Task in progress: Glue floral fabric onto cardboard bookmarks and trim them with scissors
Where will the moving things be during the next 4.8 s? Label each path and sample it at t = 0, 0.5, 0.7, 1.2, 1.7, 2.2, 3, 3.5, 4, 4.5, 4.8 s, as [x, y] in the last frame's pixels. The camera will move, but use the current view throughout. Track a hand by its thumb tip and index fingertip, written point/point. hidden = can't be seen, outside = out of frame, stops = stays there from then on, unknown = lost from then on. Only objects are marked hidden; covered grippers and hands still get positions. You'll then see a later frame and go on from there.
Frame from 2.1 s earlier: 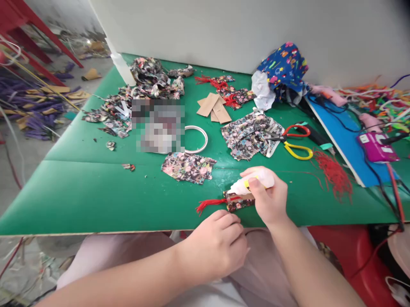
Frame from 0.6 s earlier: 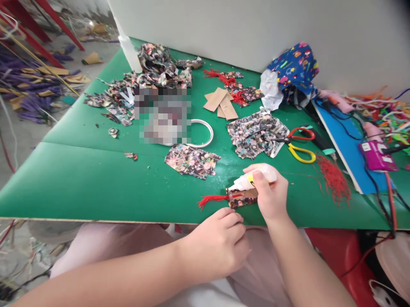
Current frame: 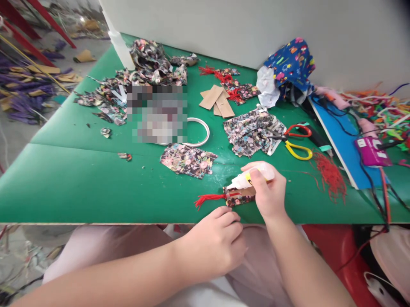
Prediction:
small white glue bottle with yellow label: [250, 177] [256, 177] [260, 176] [271, 174] [278, 172] [284, 171] [290, 171] [288, 170] [289, 170] [284, 171] [279, 171]
left hand: [245, 244]/[239, 245] [246, 244]/[239, 245] [246, 244]/[241, 244] [247, 245]/[242, 243] stops
right hand: [249, 168]/[244, 172] [256, 167]/[250, 172] [260, 165]/[253, 171] [272, 162]/[263, 167] [281, 162]/[271, 166] [286, 160]/[278, 165] [291, 159]/[283, 163] [288, 159]/[281, 163] [289, 159]/[283, 163] [284, 160]/[277, 165] [276, 161]/[271, 165]

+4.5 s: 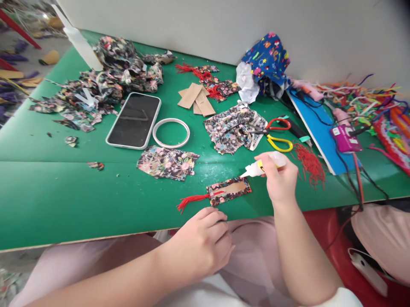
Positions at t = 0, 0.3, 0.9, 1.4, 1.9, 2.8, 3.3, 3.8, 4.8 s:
small white glue bottle with yellow label: [263, 165] [258, 166] [240, 173] [227, 177] [230, 175] [245, 173] [264, 170] [270, 169] [251, 172]
left hand: [234, 244]/[229, 241] [234, 244]/[230, 242] [235, 244]/[231, 240] [235, 243]/[232, 240] [234, 243]/[231, 240] [234, 243]/[233, 237] stops
right hand: [262, 155]/[257, 160] [254, 157]/[252, 161] [234, 164]/[234, 168] [218, 172]/[221, 173] [221, 170]/[223, 172] [236, 166]/[238, 169] [258, 162]/[256, 165] [264, 160]/[263, 164] [242, 165]/[244, 169]

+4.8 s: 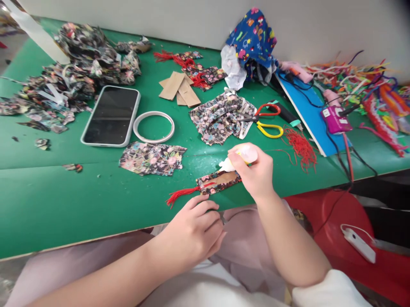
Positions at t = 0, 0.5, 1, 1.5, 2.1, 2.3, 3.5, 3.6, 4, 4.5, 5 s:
small white glue bottle with yellow label: [238, 159] [214, 169] [222, 166] [225, 163] [260, 155] [256, 156] [273, 164] [271, 167] [261, 169] [261, 166] [260, 165]
left hand: [224, 230]/[226, 226] [225, 233]/[224, 228] [224, 231]/[224, 226] [225, 232]/[224, 227] [224, 231]/[223, 226] [224, 230]/[224, 226] [238, 223]/[247, 208] [240, 220]/[249, 204] [240, 214]/[248, 197] [239, 218]/[251, 203] [240, 218]/[252, 203]
right hand: [227, 154]/[231, 157] [197, 167]/[208, 169] [206, 164]/[214, 166] [211, 160]/[218, 163] [253, 146]/[255, 150] [248, 148]/[251, 152] [270, 153]/[268, 157] [265, 158]/[264, 163] [251, 164]/[254, 168] [251, 162]/[252, 165] [250, 160]/[252, 165]

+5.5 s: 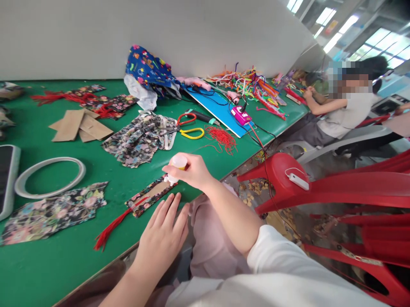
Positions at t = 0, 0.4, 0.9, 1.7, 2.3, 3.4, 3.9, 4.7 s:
small white glue bottle with yellow label: [176, 168] [183, 162] [179, 169] [175, 165] [180, 169] [175, 165] [177, 169] [174, 164]
left hand: [187, 219]/[188, 205] [189, 214]/[190, 195] [186, 213]/[187, 193] stops
right hand: [163, 169]/[171, 170] [173, 159]/[182, 164] [165, 170]/[176, 172] [161, 172]/[167, 165] [166, 170]/[178, 172] [163, 170]/[170, 167] [164, 170]/[176, 171] [162, 170]/[169, 165]

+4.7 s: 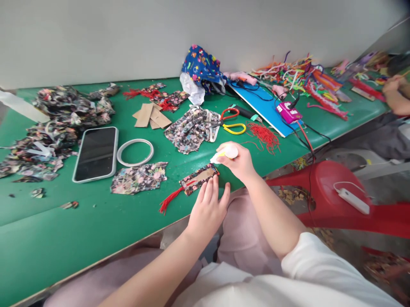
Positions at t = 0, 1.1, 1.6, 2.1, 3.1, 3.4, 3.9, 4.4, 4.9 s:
small white glue bottle with yellow label: [224, 154] [225, 153] [226, 155] [226, 154] [232, 153] [233, 146] [223, 149] [218, 155] [217, 157]
floral fabric cardboard bookmark with red tassel: [199, 178] [199, 178] [199, 178] [199, 178] [199, 178] [203, 176] [195, 174] [187, 171] [186, 171]
right hand: [214, 158]/[219, 154] [216, 155]/[219, 154] [218, 155]/[221, 154] [219, 152]/[221, 153] [230, 143]/[228, 150] [241, 132]/[232, 140] [224, 146]/[227, 146] [220, 152]/[220, 152] [220, 155]/[220, 153]

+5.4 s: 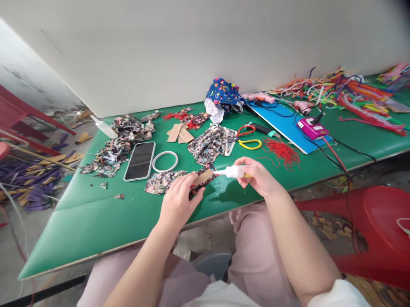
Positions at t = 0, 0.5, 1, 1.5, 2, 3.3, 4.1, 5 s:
small white glue bottle with yellow label: [234, 172] [237, 166] [236, 166] [231, 170] [231, 166] [207, 184] stops
floral fabric cardboard bookmark with red tassel: [202, 179] [211, 181] [211, 181] [210, 180] [211, 180] [198, 190] stops
left hand: [201, 188]/[198, 175] [211, 188]/[209, 176] [212, 188]/[209, 175] [213, 188]/[209, 175] [213, 188]/[209, 175] [194, 199]/[197, 198] stops
right hand: [238, 168]/[235, 166] [231, 166]/[235, 164] [227, 167]/[233, 167] [224, 168]/[229, 167] [223, 166]/[228, 165] [198, 186]/[206, 186] stops

